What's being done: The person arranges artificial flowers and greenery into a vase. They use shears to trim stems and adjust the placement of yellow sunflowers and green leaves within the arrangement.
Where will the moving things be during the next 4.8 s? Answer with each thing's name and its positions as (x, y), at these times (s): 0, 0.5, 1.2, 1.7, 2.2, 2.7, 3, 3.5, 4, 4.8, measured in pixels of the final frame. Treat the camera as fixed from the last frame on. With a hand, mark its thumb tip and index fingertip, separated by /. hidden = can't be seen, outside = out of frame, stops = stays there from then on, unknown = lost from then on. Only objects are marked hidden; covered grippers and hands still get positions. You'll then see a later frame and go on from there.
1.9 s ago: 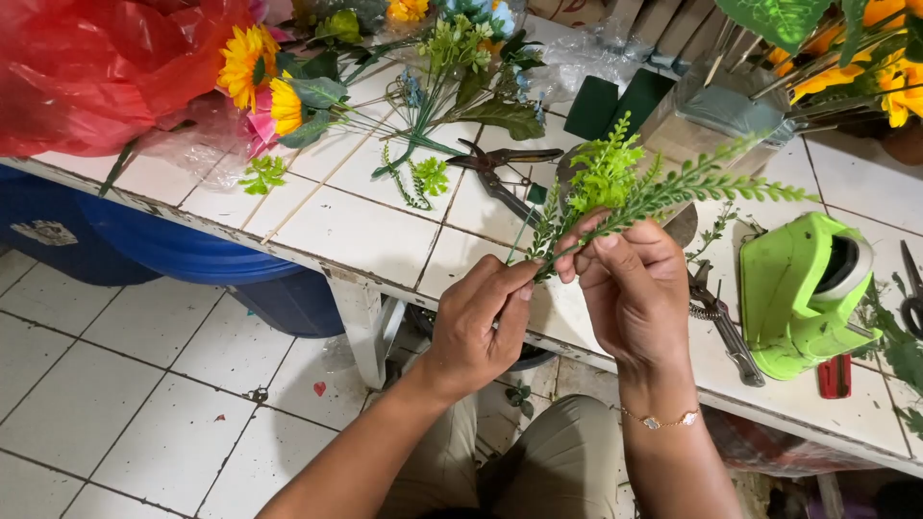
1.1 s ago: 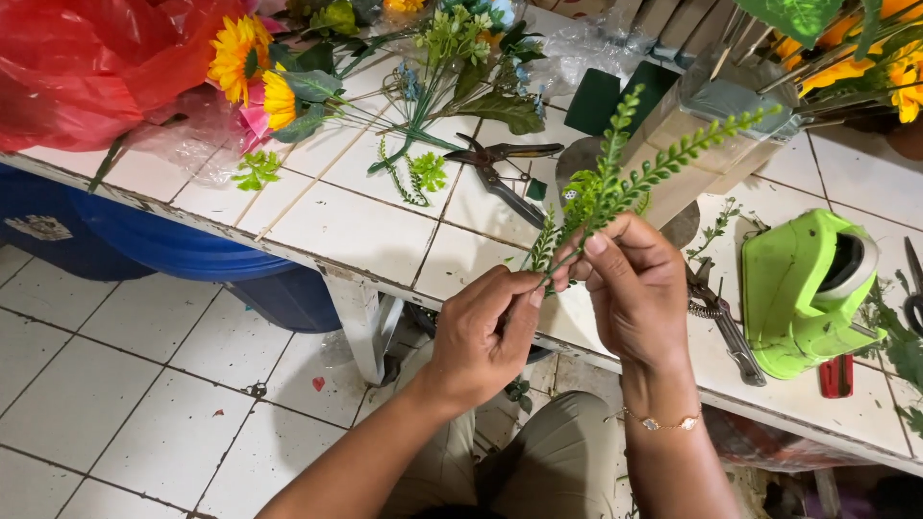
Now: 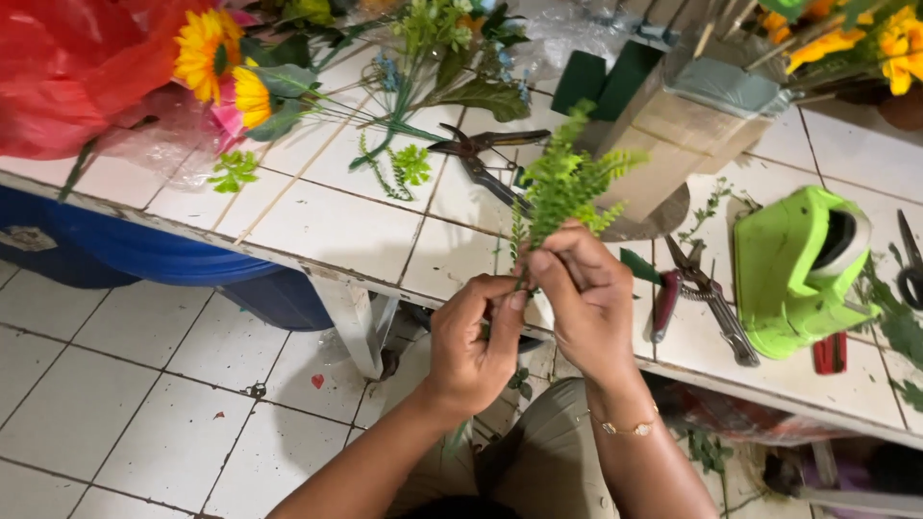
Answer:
green artificial fern bunch: (551, 205) (517, 209) (407, 181) (318, 219) (334, 226) (339, 225) (405, 212) (532, 219) (522, 217) (520, 212)
grey-handled pruning shears: (473, 150) (473, 150) (473, 150) (473, 150) (479, 163) (511, 102) (554, 309) (608, 347) (601, 316) (609, 324)
long forked green fern sprig: (577, 187) (433, 150) (317, 180) (120, 183) (166, 207) (175, 190) (282, 168) (432, 211) (450, 375) (409, 207)
left hand: (511, 292)/(531, 291) (486, 279)/(482, 277) (380, 251)/(360, 249) (293, 316)/(285, 304) (288, 333)/(290, 324) (307, 323)/(309, 311) (397, 297)/(395, 282) (537, 308)/(531, 301) (548, 338)/(549, 332) (532, 300)/(551, 305)
right hand: (542, 253)/(537, 258) (691, 321)/(684, 286) (683, 397)/(697, 355) (490, 215)/(508, 148) (495, 204)/(508, 139) (503, 121)/(515, 117) (513, 331)/(527, 339) (559, 355)/(563, 359) (557, 336)/(553, 355) (563, 335)/(571, 337)

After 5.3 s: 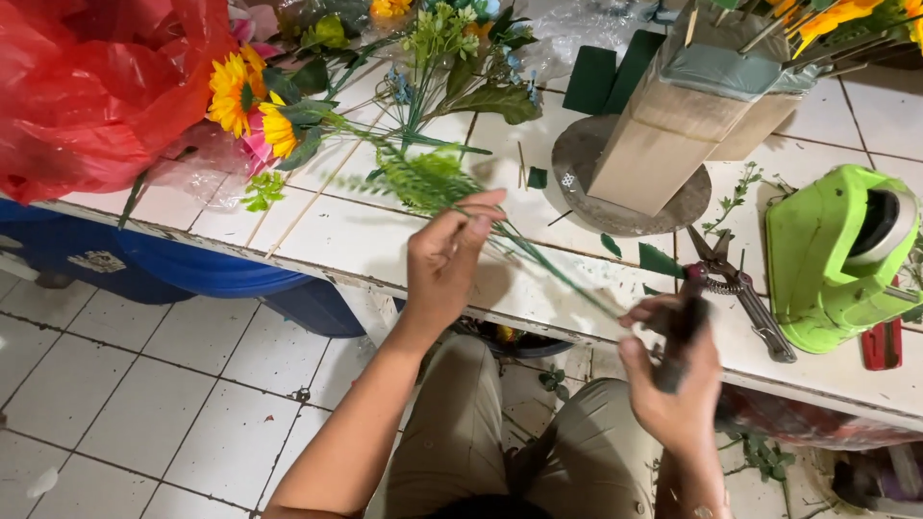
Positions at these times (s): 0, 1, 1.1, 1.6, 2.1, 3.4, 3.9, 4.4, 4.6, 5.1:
green artificial fern bunch: (454, 199) (443, 208) (439, 214) (456, 197) (473, 191) (456, 187) stops
grey-handled pruning shears: (681, 332) (528, 293) (533, 293) (538, 280) (528, 210) (528, 255) stops
long forked green fern sprig: (397, 195) (370, 233) (367, 230) (379, 198) (388, 132) (712, 152) outside outside outside outside
left hand: (484, 222)/(506, 223) (485, 232)/(509, 237) (489, 231)/(512, 236) (493, 213)/(518, 220) (470, 169)/(485, 180) (580, 230)/(582, 197) (651, 147)/(623, 82) (641, 140)/(630, 96) stops
right hand: (627, 335)/(644, 308) (529, 319)/(500, 350) (532, 312)/(482, 340) (532, 303)/(492, 314) (491, 235)/(526, 237) (642, 226)/(648, 222) (844, 55)/(837, 54) (847, 46)/(839, 39) (845, 43)/(832, 43) (845, 45)/(829, 49)

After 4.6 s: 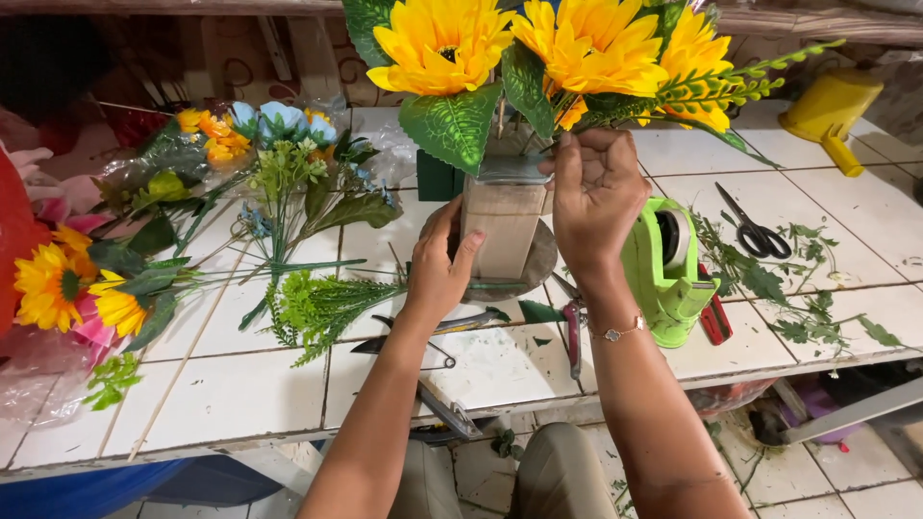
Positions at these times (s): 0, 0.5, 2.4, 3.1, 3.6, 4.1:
long forked green fern sprig: (699, 91) (705, 90) (678, 89) (669, 77) (671, 119) hidden
left hand: (478, 227)/(459, 193) (477, 229)/(457, 195) (475, 240)/(455, 209) (622, 196)/(614, 117) (624, 178)/(610, 115) (498, 327)/(487, 294)
right hand: (576, 143)/(569, 143) (576, 144)/(569, 147) (901, 427)/(895, 445) (748, 36)/(735, 51) unknown

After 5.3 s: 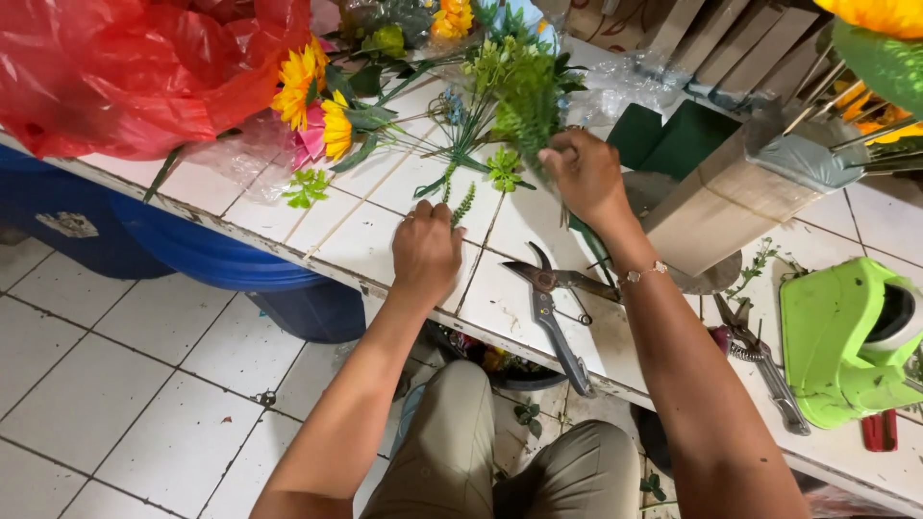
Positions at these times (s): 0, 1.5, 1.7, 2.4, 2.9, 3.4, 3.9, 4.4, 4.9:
green artificial fern bunch: (537, 127) (567, 163) (573, 168) (532, 153) (548, 140) (571, 143) (581, 168) (615, 146) (602, 137)
grey-handled pruning shears: (548, 288) (548, 288) (548, 288) (548, 288) (559, 306) (610, 279) (581, 240) (584, 227) (583, 226)
thin bare green stem: hidden hidden hidden hidden (514, 176) (517, 185) (545, 187) (559, 162) (552, 168)
left hand: (459, 233)/(445, 224) (531, 187)/(542, 195) (572, 223)/(567, 238) (536, 178)/(540, 185) (546, 175)/(550, 170) (556, 173)/(559, 169) (553, 187)/(557, 186) (551, 156)/(559, 167) (547, 164)/(557, 170)
right hand: (541, 155)/(551, 146) (583, 234)/(566, 236) (585, 228)/(568, 232) (534, 370)/(574, 276) (582, 363)/(582, 291) (598, 317)/(596, 315) (578, 247)/(563, 272) (575, 231)/(557, 258) (572, 231)/(549, 257)

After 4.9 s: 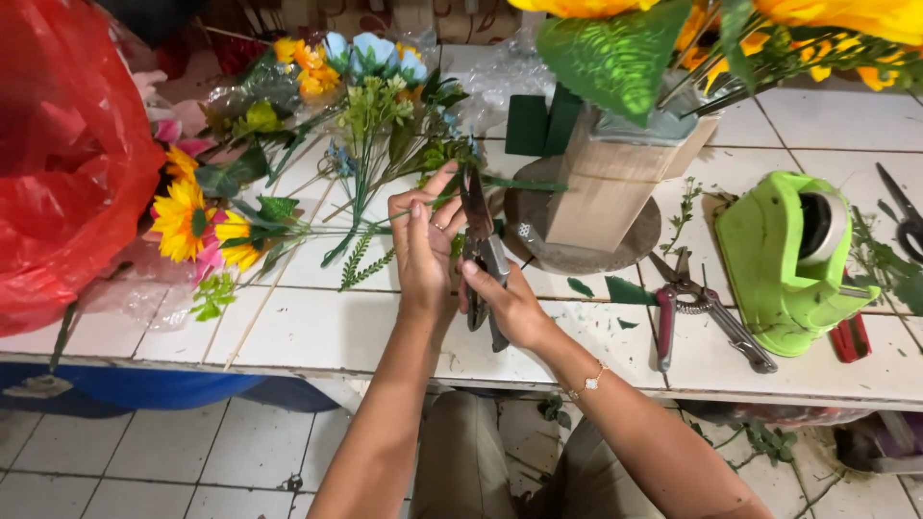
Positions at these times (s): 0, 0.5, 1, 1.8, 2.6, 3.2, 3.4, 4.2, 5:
green artificial fern bunch: (454, 161) (447, 162) (450, 163) (451, 170) (448, 172) (419, 219) stops
grey-handled pruning shears: (483, 245) (478, 248) (480, 251) (487, 247) (490, 248) (492, 251) (494, 308) (486, 311) (493, 318)
small forked green fern sprig: (362, 265) (362, 265) (362, 265) (362, 265) (362, 265) (362, 265) (362, 265) (344, 261) (566, 452)
thin bare green stem: (418, 208) (413, 213) (417, 216) (420, 230) (427, 219) (390, 224) (280, 249) hidden outside
left hand: (411, 206)/(426, 206) (409, 211)/(428, 209) (418, 213)/(434, 206) (435, 220)/(447, 211) (432, 219)/(450, 211) (374, 225)/(383, 214) (304, 249)/(316, 231) (331, 281)/(325, 287) (511, 460)/(520, 472)
right hand: (462, 260)/(455, 289) (452, 256)/(454, 280) (466, 263)/(470, 282) (463, 263)/(460, 267) (474, 266)/(462, 272) (465, 281)/(482, 256) (498, 349)/(515, 287) (483, 356)/(500, 304) outside

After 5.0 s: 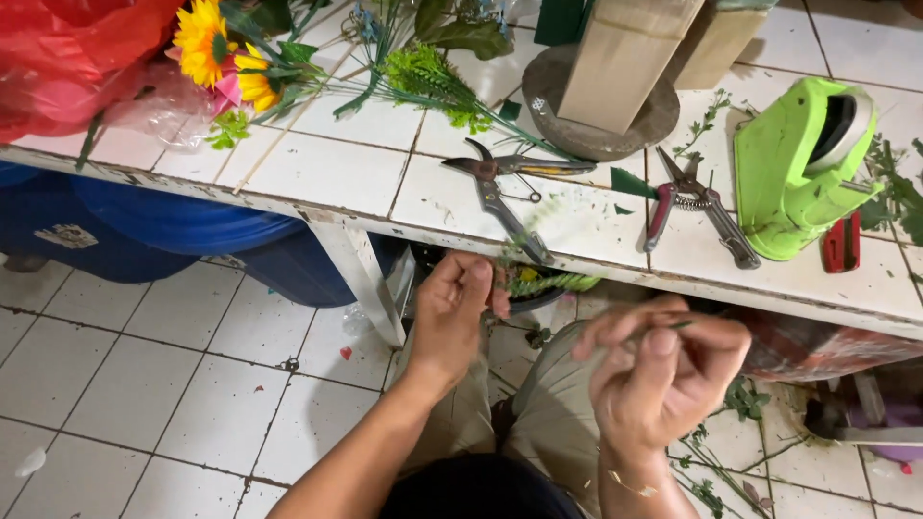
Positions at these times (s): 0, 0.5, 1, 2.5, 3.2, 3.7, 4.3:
small forked green fern sprig: (537, 267) (528, 264) (525, 275) (516, 249) (458, 208) (490, 219) (562, 237)
thin bare green stem: (656, 330) (558, 324) (568, 334) (567, 336) (518, 318) (534, 319) (599, 296)
left hand: (485, 268)/(492, 283) (546, 309)/(548, 293) (556, 323)/(555, 313) (561, 310)/(563, 314) (495, 270)/(500, 276) (527, 283)/(525, 287) (601, 323)/(606, 320)
right hand: (662, 328)/(672, 336) (564, 354)/(567, 344) (574, 356)/(577, 342) (573, 361)/(566, 352) (535, 357)/(530, 353) (538, 346)/(533, 344) (589, 326)/(584, 324)

